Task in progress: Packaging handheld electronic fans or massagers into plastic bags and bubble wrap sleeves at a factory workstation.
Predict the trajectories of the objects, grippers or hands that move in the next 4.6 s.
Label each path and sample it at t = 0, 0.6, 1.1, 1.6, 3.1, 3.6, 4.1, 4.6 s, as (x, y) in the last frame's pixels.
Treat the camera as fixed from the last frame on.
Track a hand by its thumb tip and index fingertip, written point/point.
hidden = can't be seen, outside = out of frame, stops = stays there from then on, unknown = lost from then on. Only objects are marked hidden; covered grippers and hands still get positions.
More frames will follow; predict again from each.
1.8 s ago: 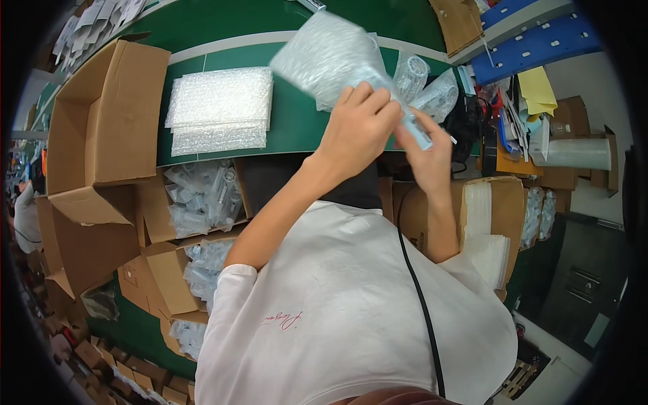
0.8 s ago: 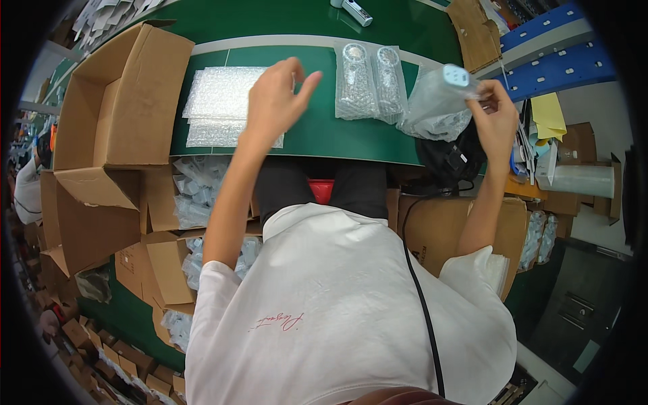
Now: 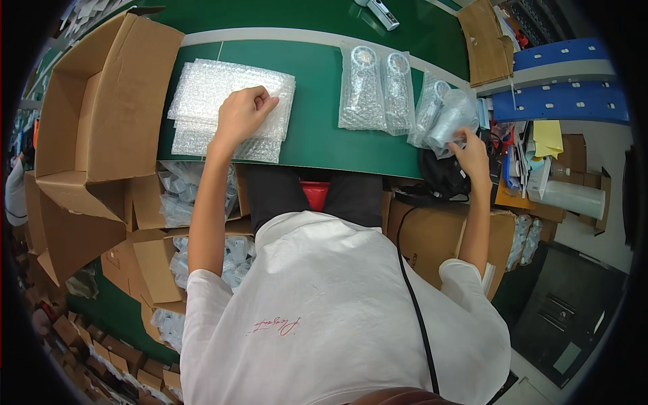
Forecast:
light blue handheld fan: (379, 11) (387, 2) (369, 2) (279, 112) (482, 212) (487, 216) (407, 225) (392, 185)
bubble wrap sleeve: hidden hidden hidden (234, 96) (428, 124) (441, 107) (375, 95) (377, 106)
left hand: (271, 101)/(262, 110) (273, 100)/(264, 110) (271, 104)/(263, 113) (266, 95)/(266, 98) (423, 171)/(421, 172) (443, 178)/(441, 179) (407, 176)/(400, 171) (353, 159)/(356, 153)
right hand: (455, 144)/(458, 136) (396, 32)/(405, 15) (384, 36)/(372, 35) (323, 102)/(310, 81) (438, 192)/(460, 168) (446, 180)/(450, 153) (413, 166)/(427, 133) (399, 175)/(408, 151)

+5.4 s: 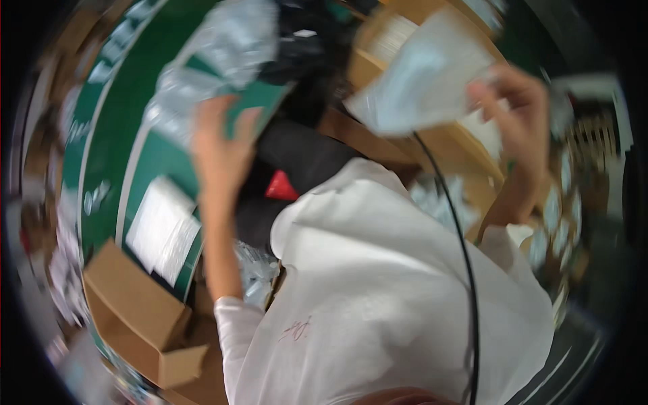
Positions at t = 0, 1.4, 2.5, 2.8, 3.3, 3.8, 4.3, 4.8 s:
pair of bubble-wrapped fans: (182, 103) (169, 105) (431, 205) (442, 197) (437, 199) (437, 199) hidden hidden
bunch of bubble-wrapped fans: (229, 49) (229, 49) (229, 49) (229, 49) (229, 49) (215, 44) (210, 49) (200, 104)
left hand: (255, 114)/(238, 100) (135, 88)/(129, 86) (233, 86)/(244, 44) (218, 81)/(232, 54) (222, 70)/(233, 53) (227, 76)/(239, 63) (239, 77)/(242, 64) (240, 101)/(235, 95)
right hand: (471, 92)/(470, 91) (426, 200)/(423, 202) (457, 223)/(466, 216) (432, 202)/(446, 209) (414, 200)/(424, 189) (401, 185)/(407, 179) (383, 151)/(371, 144) (244, 113)/(223, 94)

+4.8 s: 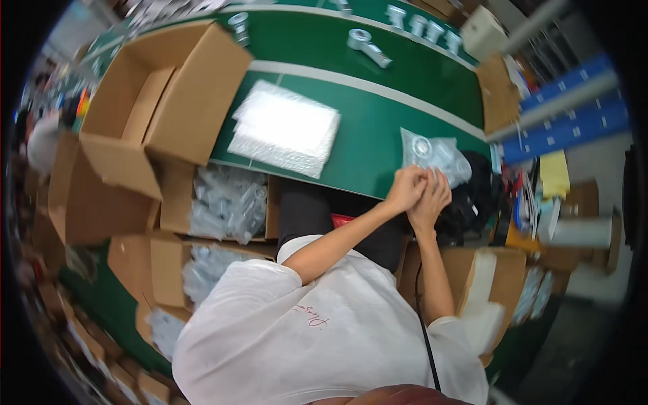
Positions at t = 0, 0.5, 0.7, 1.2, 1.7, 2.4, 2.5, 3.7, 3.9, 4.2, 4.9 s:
light blue fan in bubble sleeve: (451, 162) (452, 159) (448, 148) (456, 115) (274, 206) (237, 277) (243, 269) hidden hidden hidden hidden
bunch of bubble-wrapped fans: (423, 155) (421, 150) (422, 146) (432, 134) (234, 254) (226, 294) (237, 286) hidden hidden hidden hidden
stack of bubble wrap sleeves: (286, 129) (286, 129) (286, 129) (286, 129) (286, 129) (286, 129) (286, 129) (286, 129) (289, 122) (281, 123) (267, 127)
left hand: (424, 183)/(428, 178) (401, 190)/(402, 184) (352, 208)/(353, 207) (272, 235)/(270, 234) (241, 254)/(243, 234) (251, 288)/(251, 286) (268, 281)/(253, 287) (305, 172)/(332, 134) (289, 173)/(327, 134) (288, 163)/(304, 116) (244, 110)/(224, 99)
right hand: (413, 187)/(429, 170) (426, 174)/(428, 169) (433, 163)/(433, 159) (464, 87)/(464, 87) (303, 189)/(299, 181) (265, 292)/(260, 290) (271, 282)/(265, 279) (399, 174)/(400, 169) (399, 173)/(400, 169) (396, 173)/(397, 170) (418, 145)/(426, 133)

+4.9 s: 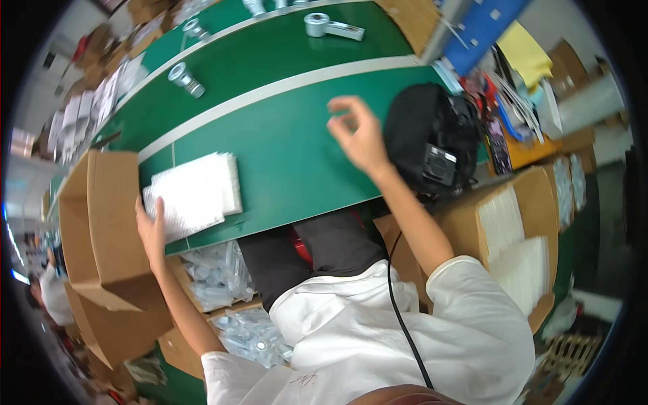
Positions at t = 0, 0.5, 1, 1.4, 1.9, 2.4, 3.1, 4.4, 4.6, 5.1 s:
stack of bubble wrap sleeves: (194, 195) (215, 185) (210, 182) (208, 179) (205, 185) (203, 182) (205, 181) (201, 181) (201, 173) (206, 173)
light blue handheld fan: (333, 27) (347, 21) (319, 30) (324, 72) (332, 90) stops
light blue handheld fan: (185, 79) (185, 79) (185, 79) (185, 79) (185, 79) (241, 44) (284, 101) (282, 107) stops
left hand: (159, 201)/(143, 199) (189, 203)/(166, 206) (185, 199)/(165, 204) (184, 198)/(164, 201) (182, 203)/(158, 208) (186, 196)/(163, 202) (173, 198)/(155, 202) (187, 196)/(149, 169) (189, 196)/(147, 165) (198, 199)/(159, 188)
right hand: (334, 124)/(332, 104) (362, 31)/(364, 19) (336, 35)/(351, 31) (343, 81)/(352, 71) (309, 66)/(303, 33) (252, 63)/(247, 53) (299, 133)/(293, 116) (227, 169)/(229, 110) (226, 173)/(226, 114) (229, 177)/(229, 113)

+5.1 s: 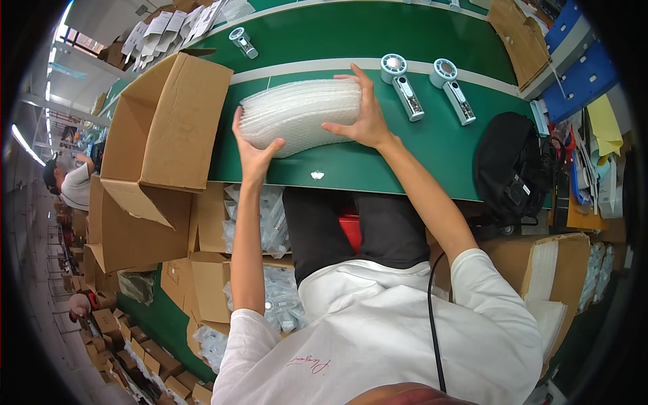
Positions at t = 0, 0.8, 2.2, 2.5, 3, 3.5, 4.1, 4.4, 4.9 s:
stack of bubble wrap sleeves: (301, 115) (302, 118) (329, 113) (316, 135) (365, 152) (358, 135) (317, 91) (335, 106) (347, 130)
left hand: (284, 136)/(244, 112) (289, 144)/(274, 132) (291, 237)/(261, 212) (294, 213)/(222, 181) (348, 171)/(326, 131) (341, 149)/(317, 126) (283, 129)/(251, 109) (306, 129)/(278, 108) (311, 154)/(289, 131)
right hand: (325, 127)/(350, 67) (328, 125)/(335, 92) (354, 177)/(396, 94) (373, 160)/(348, 101) (395, 168)/(382, 137) (395, 140)/(371, 100) (360, 121)/(364, 83) (357, 125)/(367, 87) (367, 142)/(387, 109)

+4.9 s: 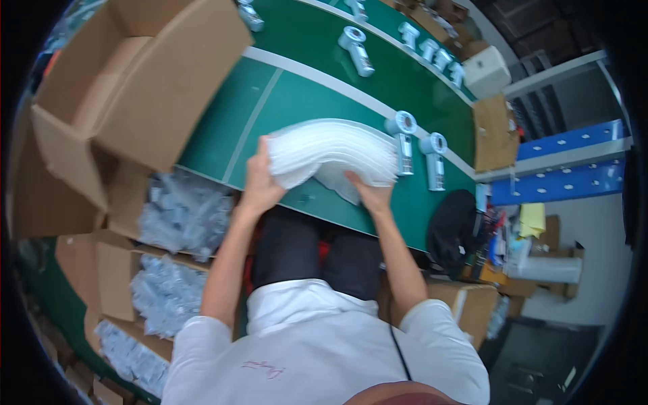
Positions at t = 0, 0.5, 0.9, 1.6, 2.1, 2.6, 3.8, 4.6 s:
stack of bubble wrap sleeves: (332, 157) (319, 156) (303, 149) (305, 149) (298, 142) stops
light blue handheld fan: (355, 50) (355, 50) (355, 50) (355, 50) (355, 50) (390, 76) (440, 167) (437, 167)
light blue handheld fan: (248, 14) (248, 14) (248, 14) (248, 14) (248, 14) (248, 14) (294, 36) (357, 47)
left hand: (296, 170)/(282, 137) (286, 176)/(260, 138) (269, 174)/(234, 135) (276, 171)/(261, 143) (263, 129)/(247, 114) (334, 135)/(317, 137) (324, 59)/(314, 42) (386, 80)/(398, 67)
right hand: (345, 175)/(373, 151) (335, 180)/(384, 138) (329, 181)/(374, 134) (327, 181)/(358, 135) (332, 147)/(354, 125) (394, 88)/(406, 85) (436, 180)/(448, 177) (434, 179)/(445, 176)

